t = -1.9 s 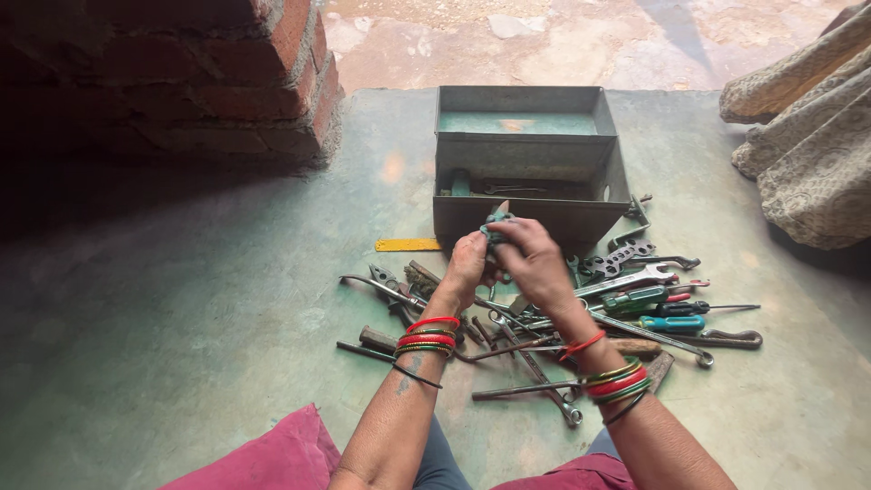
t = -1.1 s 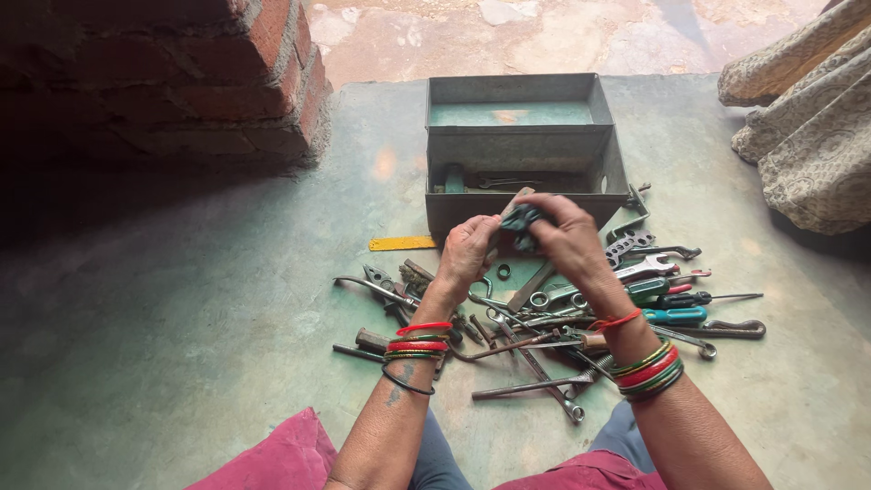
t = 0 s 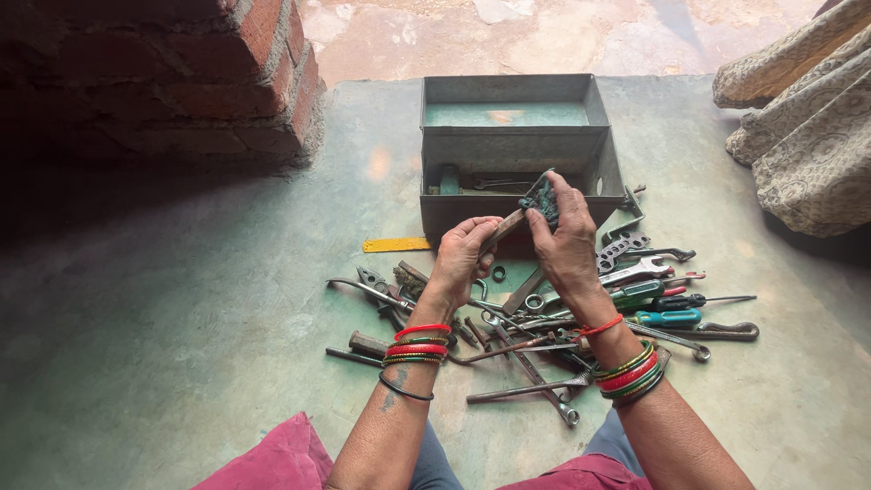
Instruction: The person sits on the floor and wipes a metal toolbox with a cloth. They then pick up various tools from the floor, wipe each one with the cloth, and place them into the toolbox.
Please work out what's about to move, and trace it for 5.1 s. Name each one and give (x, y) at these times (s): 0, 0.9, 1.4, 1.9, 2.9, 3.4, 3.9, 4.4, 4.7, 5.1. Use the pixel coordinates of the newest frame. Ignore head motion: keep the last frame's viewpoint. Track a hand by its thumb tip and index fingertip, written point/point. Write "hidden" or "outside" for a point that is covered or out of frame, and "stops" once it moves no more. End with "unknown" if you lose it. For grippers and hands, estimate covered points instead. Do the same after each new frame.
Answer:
dark blue-green cloth rag: (542, 201) (539, 206) (549, 201) (540, 209) (508, 218) (511, 251) (500, 224) (466, 210) (509, 206) (456, 201)
thick flat-tipped metal chisel: (509, 225) (514, 222) (520, 216) (518, 219) (481, 218) (519, 247) (484, 229) (500, 210) (509, 197) (500, 199)
left hand: (492, 223)/(502, 223) (498, 225)/(506, 220) (496, 227)/(498, 214) (498, 225)/(493, 212) (482, 222)/(476, 197) (520, 226)/(511, 199) (472, 205)/(471, 199) (449, 197)/(441, 182) (483, 204)/(495, 186) (451, 194)/(445, 180)
right hand: (528, 210)/(537, 183) (543, 211)/(540, 198) (549, 204)/(546, 191) (541, 214)/(538, 200) (524, 221)/(516, 211) (527, 218)/(515, 225) (494, 243)/(491, 249) (526, 223)/(513, 237) (525, 221)/(511, 232) (526, 222)/(505, 228)

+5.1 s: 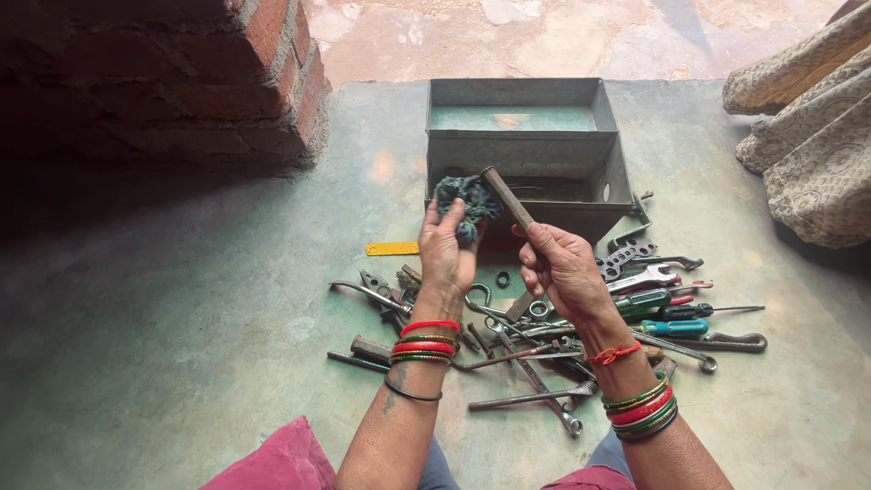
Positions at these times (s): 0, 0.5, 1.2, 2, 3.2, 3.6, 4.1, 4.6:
dark blue-green cloth rag: (465, 204) (460, 194) (491, 195) (487, 195) (496, 280) (496, 280) (496, 280) (484, 281)
thick flat-tipped metal chisel: (512, 204) (501, 214) (519, 225) (515, 225) (515, 168) (503, 172) hidden hidden
left hand: (461, 198)/(455, 184) (475, 199)/(448, 174) (504, 200)/(494, 182) (494, 203)/(488, 190) (481, 165)/(484, 150) (484, 163)/(484, 163) (470, 164)/(476, 168) (455, 275)/(455, 271)
right hand: (537, 228)/(516, 234) (518, 241)/(511, 228) (520, 240)/(520, 219) (526, 248)/(531, 224) (530, 182)/(527, 166) (521, 172)/(514, 164) (485, 168)/(478, 167) (475, 281)/(471, 250)

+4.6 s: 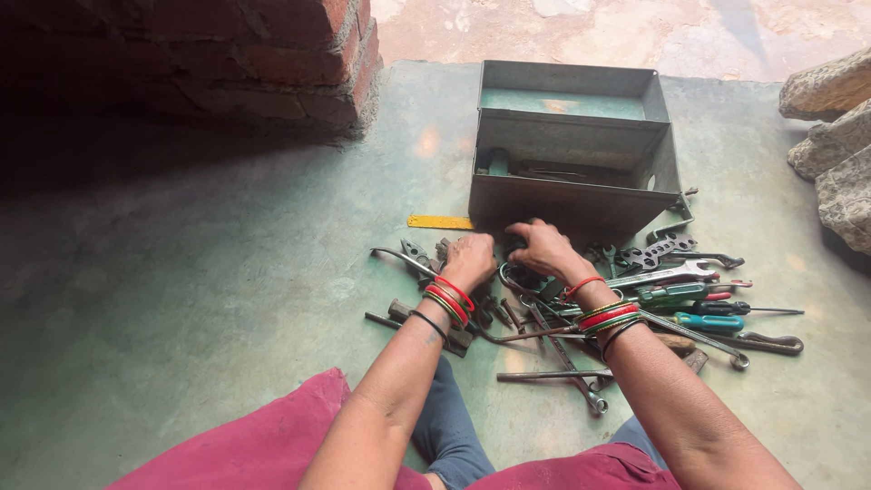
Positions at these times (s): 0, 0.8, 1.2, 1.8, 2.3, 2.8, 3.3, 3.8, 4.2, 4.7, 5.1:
dark blue-green cloth rag: (519, 259) (536, 215) (542, 199) (589, 193) (584, 196) (578, 205) (552, 198) (576, 207) (578, 186) (579, 200) (575, 230)
small star-shaped valve knob: (499, 246) (516, 220) (535, 214) (562, 204) (559, 197) (552, 199) (552, 200) (553, 201) (554, 202) (562, 197) (577, 181)
left hand: (489, 253)/(488, 250) (514, 212)/(523, 202) (531, 201)/(545, 187) (561, 213)/(566, 184) (549, 195)/(560, 178) (543, 193)/(561, 181) (533, 185)/(553, 176) (553, 199)/(568, 183) (536, 191)/(557, 182) (546, 192)/(548, 186) (564, 203)/(589, 205)
right hand: (510, 258)/(507, 229) (547, 226)/(537, 203) (561, 214)/(546, 189) (589, 193)/(582, 177) (596, 192)/(582, 174) (586, 190)/(575, 175) (566, 203)/(562, 180) (574, 186)/(575, 186) (580, 200)/(579, 195) (562, 211)/(574, 185) (577, 188)/(584, 167)

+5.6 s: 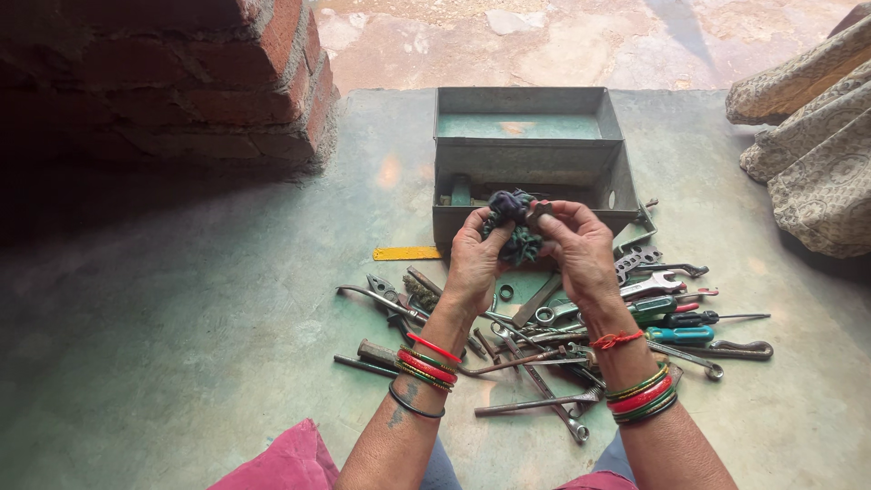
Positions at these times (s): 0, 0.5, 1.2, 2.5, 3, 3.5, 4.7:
dark blue-green cloth rag: (513, 225) (519, 277) (519, 277) (502, 277) (506, 271) (468, 233) (485, 268)
small star-shaped valve knob: (540, 214) (536, 180) hidden (481, 196) stops
slim pointed metal punch: (425, 280) (425, 280) (425, 280) hidden hidden hidden (460, 262)
left hand: (508, 220)/(506, 210) (508, 196)/(510, 186) (461, 174)/(472, 186) (457, 286)/(459, 284) (464, 267)/(462, 261) (465, 235)/(473, 232) (456, 233)/(465, 228)
right hand: (546, 217)/(549, 205) (539, 178)/(541, 170) (482, 179)/(478, 172) (504, 266)/(495, 258) (502, 262)/(504, 244) (478, 242)/(471, 225) (493, 268)/(485, 260)

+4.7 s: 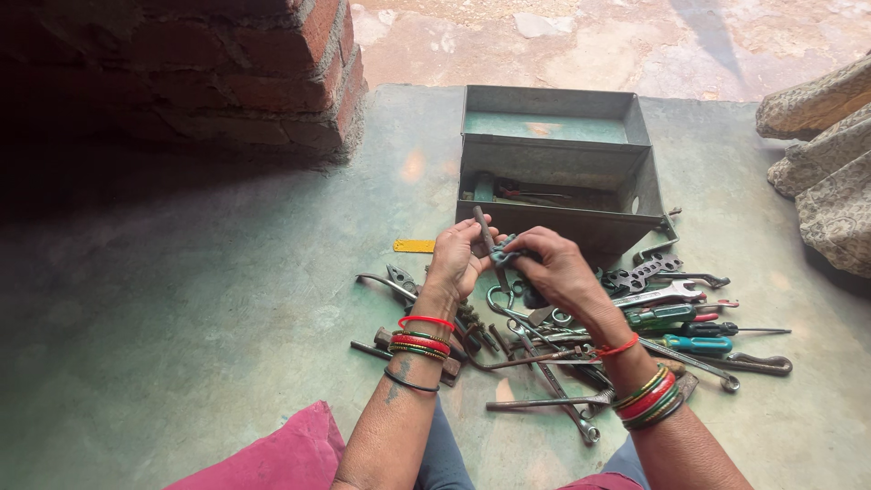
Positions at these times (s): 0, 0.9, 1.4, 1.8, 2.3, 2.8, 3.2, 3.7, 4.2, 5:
dark blue-green cloth rag: (508, 255) (503, 237) (559, 247) (505, 260) (491, 254) (503, 223) (510, 208) (524, 231) (527, 224) (543, 212)
slim pointed metal punch: (489, 242) (474, 213) (477, 224) (479, 233) (488, 224) (512, 271) (506, 259) (484, 236) (515, 241) (545, 214)
left hand: (478, 221)/(487, 217) (454, 198)/(463, 194) (447, 198)/(462, 199) (462, 205)/(477, 196) (478, 204)/(497, 194) (495, 214)/(508, 206) (490, 214)/(504, 205) (468, 203)/(477, 198) (498, 207)/(501, 197) (554, 227)/(551, 200)
right hand: (514, 256)/(507, 248) (502, 245)/(506, 230) (547, 223)/(549, 218) (498, 262)/(492, 247) (501, 252)/(496, 238) (516, 214)/(512, 190) (505, 222)/(502, 201) (524, 239)/(524, 222) (530, 226)/(542, 215) (548, 233)/(538, 222)

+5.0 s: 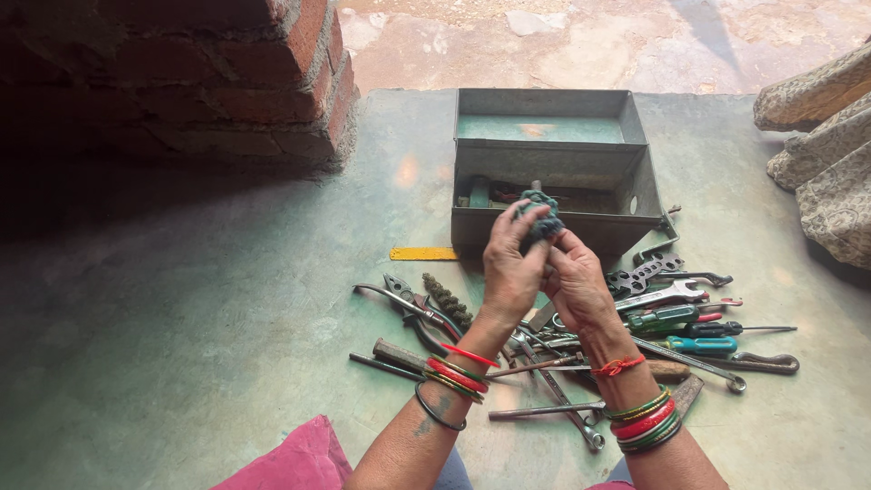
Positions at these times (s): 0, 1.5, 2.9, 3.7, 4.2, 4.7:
dark blue-green cloth rag: (539, 218) (520, 218) (529, 271) stops
slim pointed metal punch: (540, 222) (548, 233) (576, 202) hidden hidden hidden
left hand: (551, 234)/(546, 206) (537, 233)/(531, 209) (547, 201)/(546, 179) (557, 194)/(567, 193) (563, 183)/(570, 179) (537, 227)/(544, 230)
right hand: (545, 240)/(535, 228) (554, 248)/(551, 226) (598, 213)/(588, 202) (593, 194)/(586, 197) (589, 186)/(583, 180) (536, 231)/(531, 227)

